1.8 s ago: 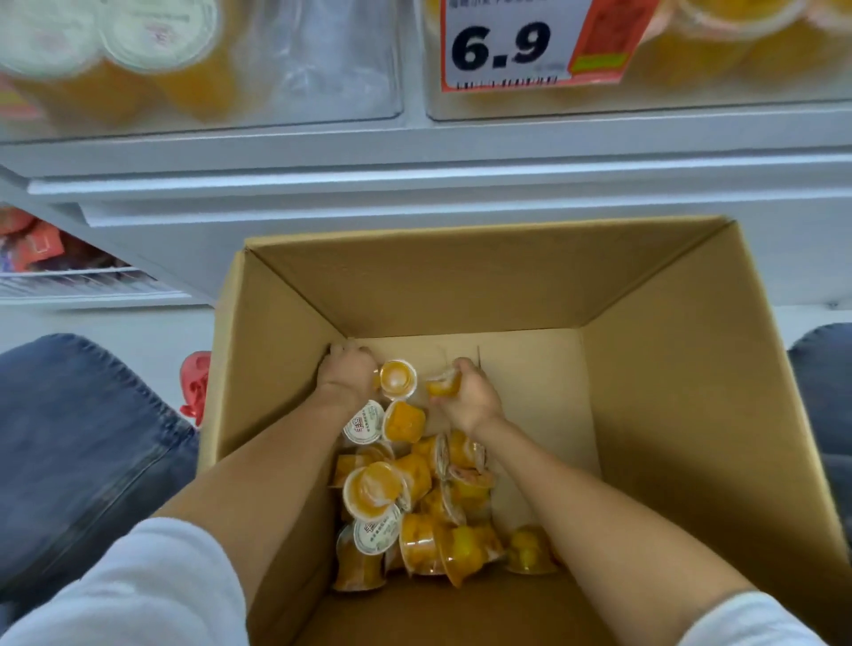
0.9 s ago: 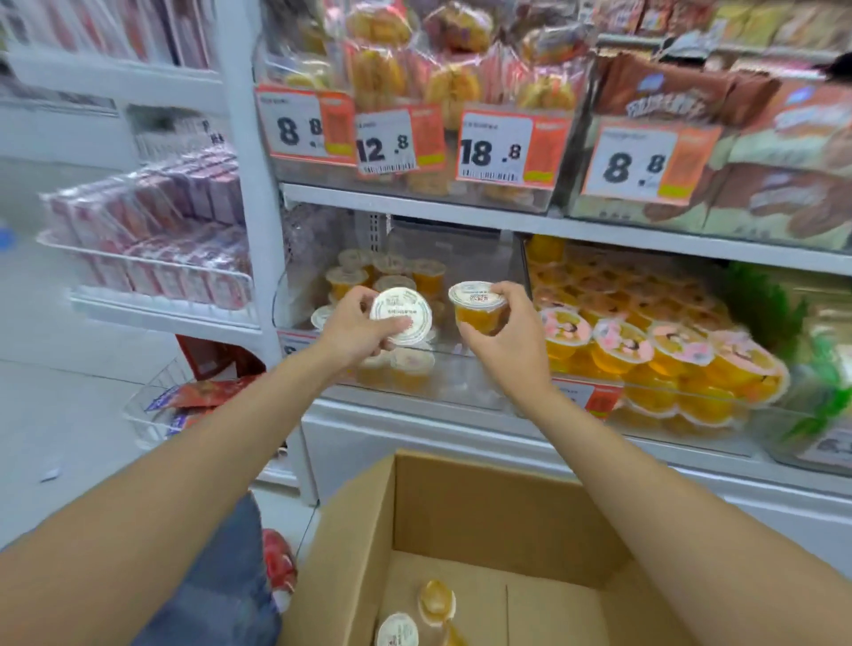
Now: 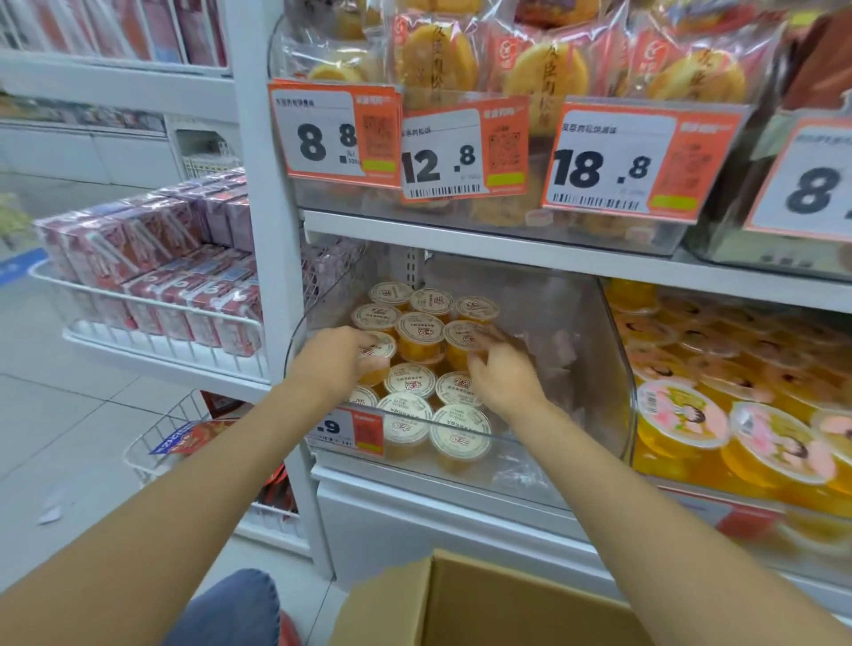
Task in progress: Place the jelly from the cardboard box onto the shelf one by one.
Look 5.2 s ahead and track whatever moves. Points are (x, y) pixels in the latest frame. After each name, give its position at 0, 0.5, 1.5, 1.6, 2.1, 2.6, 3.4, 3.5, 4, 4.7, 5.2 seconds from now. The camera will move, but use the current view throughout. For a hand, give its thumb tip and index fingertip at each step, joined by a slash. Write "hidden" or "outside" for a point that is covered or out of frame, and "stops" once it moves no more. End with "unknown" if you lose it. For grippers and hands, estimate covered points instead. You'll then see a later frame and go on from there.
orange jelly cup with white lid: (374, 352) (356, 344) stops
orange jelly cup with white lid: hidden hidden outside outside outside (439, 372) (416, 369) (417, 368) (412, 360) stops
orange jelly cup with white lid: hidden hidden outside outside outside (504, 391) (464, 375) (462, 375) (459, 372) stops
left hand: (387, 361)/(377, 338) (416, 375)/(414, 393) outside outside outside (457, 402)/(439, 354) (422, 380)/(409, 366) (414, 381)/(405, 376) (423, 371)/(400, 343) outside outside
right hand: (473, 351)/(470, 327) (510, 359)/(497, 354) outside outside outside (482, 409)/(502, 370) (492, 380)/(478, 391) (493, 378)/(481, 387) (470, 388)/(469, 363) outside outside

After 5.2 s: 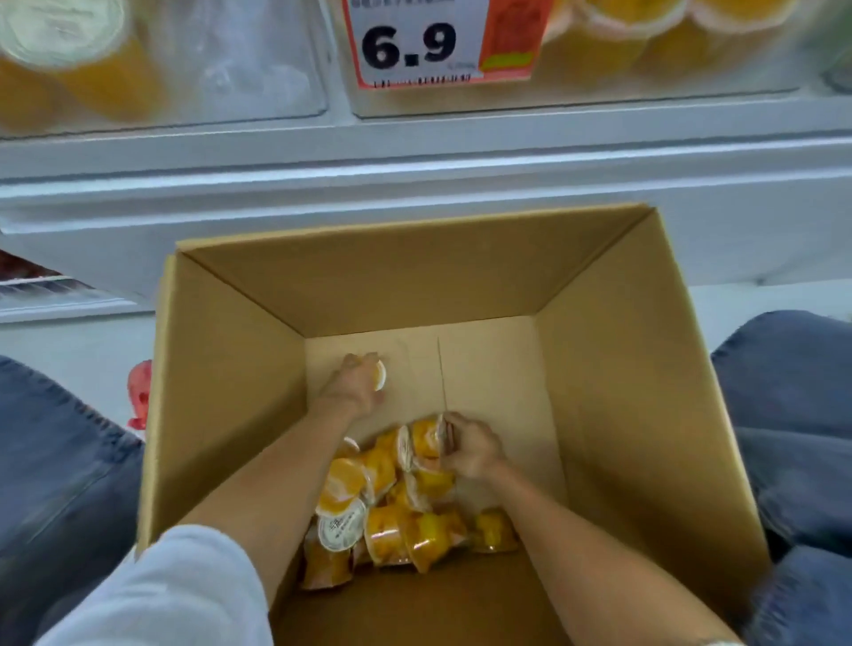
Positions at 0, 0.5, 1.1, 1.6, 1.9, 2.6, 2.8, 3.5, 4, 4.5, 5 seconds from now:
orange jelly cup with white lid: (374, 374) (372, 387) outside outside outside outside stops
orange jelly cup with white lid: (429, 437) (440, 395) outside outside outside outside stops
orange jelly cup with white lid: (338, 485) (338, 485) (338, 485) (338, 485) (338, 485) (338, 485) (338, 485) (349, 451) (263, 298) outside outside
orange jelly cup with white lid: hidden hidden hidden hidden hidden hidden hidden (393, 431) (368, 298) outside outside
left hand: (381, 392)/(375, 362) (377, 389)/(360, 371) (60, 173)/outside outside outside (231, 295)/(233, 301) (340, 399)/(335, 393) (356, 489)/(347, 454) (264, 273)/(295, 298) outside outside
right hand: (418, 471)/(440, 423) (429, 422)/(446, 369) (24, 120)/outside outside outside (326, 274)/(306, 284) (438, 394)/(432, 402) (388, 451)/(402, 410) (347, 336)/(362, 254) outside outside

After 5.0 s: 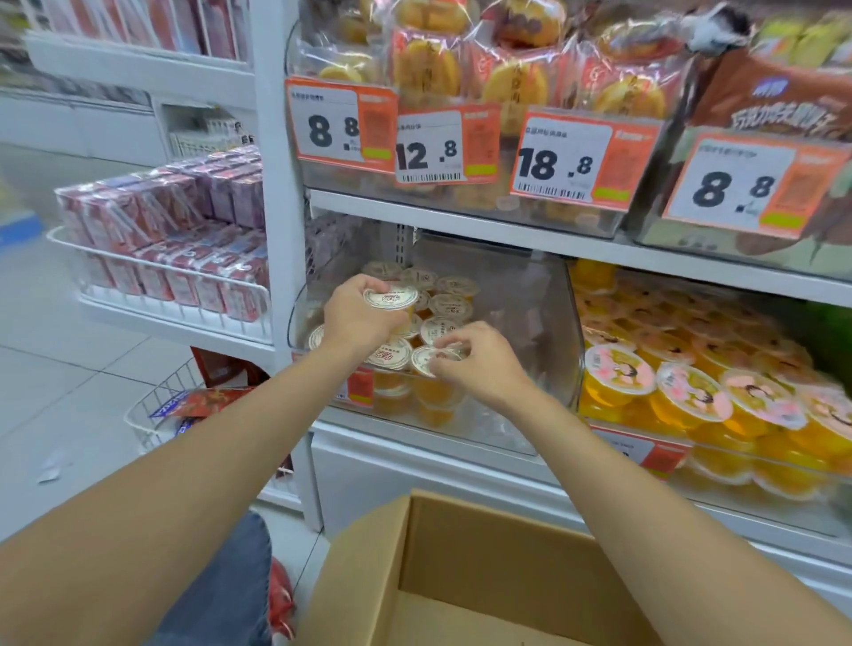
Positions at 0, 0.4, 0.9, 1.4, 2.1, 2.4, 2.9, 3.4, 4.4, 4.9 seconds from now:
orange jelly cup with white lid: (390, 304) (385, 279) (387, 261) (389, 258) (381, 257) stops
orange jelly cup with white lid: outside outside outside outside outside outside outside outside (421, 291) (423, 265)
orange jelly cup with pink lid: outside outside outside outside outside outside outside outside (505, 322) (497, 325)
left hand: (406, 315)/(389, 291) (402, 300)/(387, 279) (381, 272)/(382, 255) (390, 278)/(384, 240) (454, 582)/(453, 587) outside outside outside (443, 294)/(402, 276) (432, 276)/(412, 240)
right hand: (431, 365)/(433, 354) (446, 337)/(455, 337) (458, 315)/(453, 313) (453, 317)/(450, 305) (525, 601)/(516, 583) outside outside outside (475, 322)/(518, 298) (475, 322)/(486, 318)

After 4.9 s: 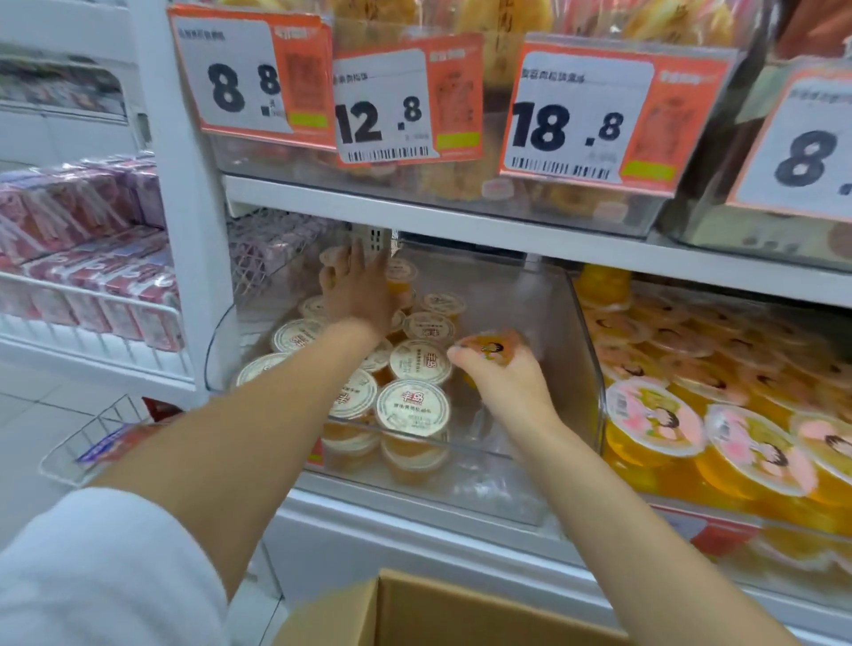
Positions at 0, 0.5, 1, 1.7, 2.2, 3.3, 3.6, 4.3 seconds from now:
orange jelly cup with pink lid: (487, 353) (496, 336) (529, 303) (616, 296) (627, 308) stops
orange jelly cup with white lid: hidden hidden hidden hidden hidden outside outside (413, 515)
orange jelly cup with white lid: hidden hidden hidden hidden hidden outside outside (508, 516)
left hand: (408, 290)/(384, 247) (453, 302)/(432, 318) (498, 299)/(517, 305) (593, 345)/(576, 336) (603, 353)/(584, 356) outside outside (448, 578)/(417, 483)
right hand: (458, 349)/(473, 343) (474, 339)/(516, 308) (499, 327)/(530, 268) (615, 318)/(646, 278) (634, 342)/(637, 321) outside outside (462, 540)/(496, 464)

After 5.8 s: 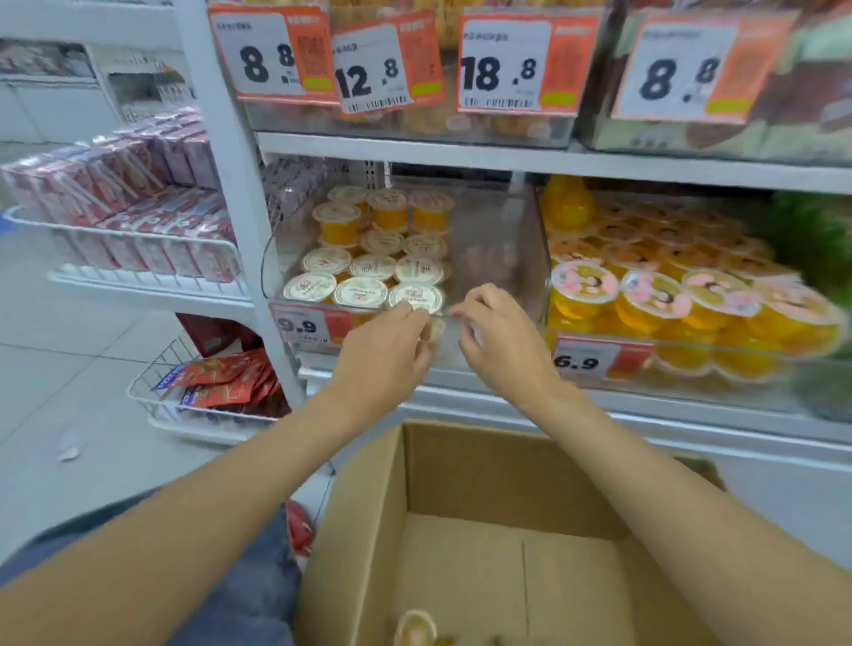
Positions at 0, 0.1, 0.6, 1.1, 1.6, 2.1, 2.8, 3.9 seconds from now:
orange jelly cup with white lid: (415, 629) (415, 629) (415, 629) (424, 638) (470, 536) (427, 337) (386, 233) (385, 226)
orange jelly cup with white lid: hidden hidden hidden outside (511, 543) (495, 338) (443, 235) (431, 233)
left hand: (423, 340)/(422, 337) (442, 402)/(440, 397) (422, 634)/(421, 609) outside/(423, 629) (472, 540)/(466, 532) (450, 369)/(427, 325) (384, 252)/(374, 236) (424, 571)/(430, 567)
right hand: (468, 327)/(456, 311) (492, 379)/(479, 358) (535, 637)/(530, 627) outside/(462, 638) (514, 529)/(497, 525) (486, 335)/(482, 320) (434, 240)/(450, 229) (531, 576)/(521, 579)

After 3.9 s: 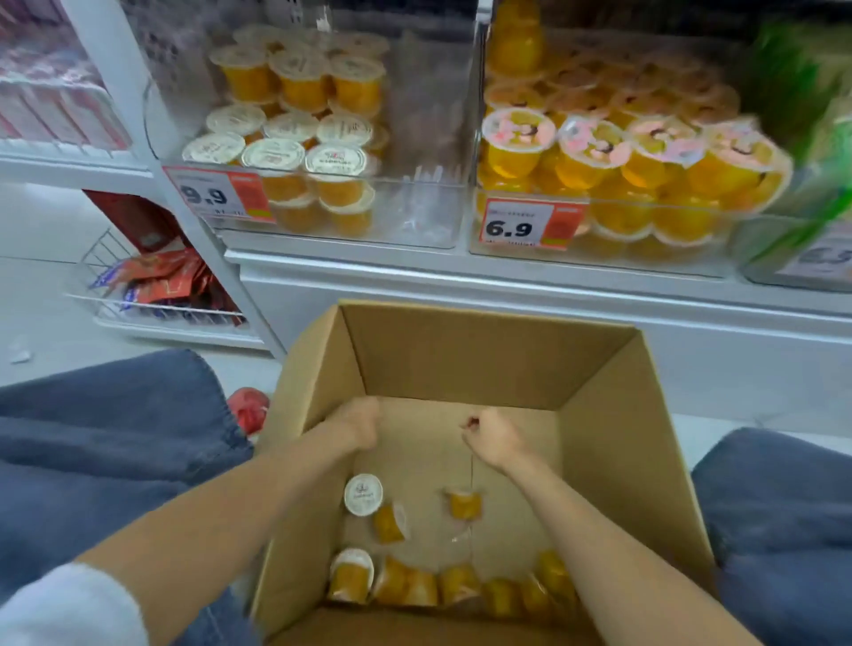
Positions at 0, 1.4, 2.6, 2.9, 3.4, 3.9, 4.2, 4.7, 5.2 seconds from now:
orange jelly cup with white lid: (363, 494) (325, 228) (223, 94) stops
orange jelly cup with white lid: (463, 502) (394, 240) (281, 102) stops
orange jelly cup with white lid: (390, 522) (390, 522) (390, 522) (390, 522) (398, 525) (400, 510) (417, 406) (206, 99) (189, 112)
orange jelly cup with white lid: (459, 585) (459, 585) (459, 585) (459, 585) (459, 585) (459, 550) (455, 414) (343, 107) (329, 104)
left hand: (370, 433)/(377, 430) (365, 250)/(342, 236) (248, 134)/(242, 122) (360, 319)/(357, 317) (408, 507)/(390, 512) (400, 512)/(388, 500) (410, 403)/(407, 402) (197, 94)/(199, 101) (205, 113)/(203, 111)
right hand: (467, 432)/(460, 435) (378, 265)/(400, 220) (315, 141)/(311, 127) (440, 333)/(437, 328) (463, 526)/(463, 514) (459, 560)/(461, 535) (464, 400)/(468, 430) (371, 83)/(370, 143) (332, 120)/(349, 95)

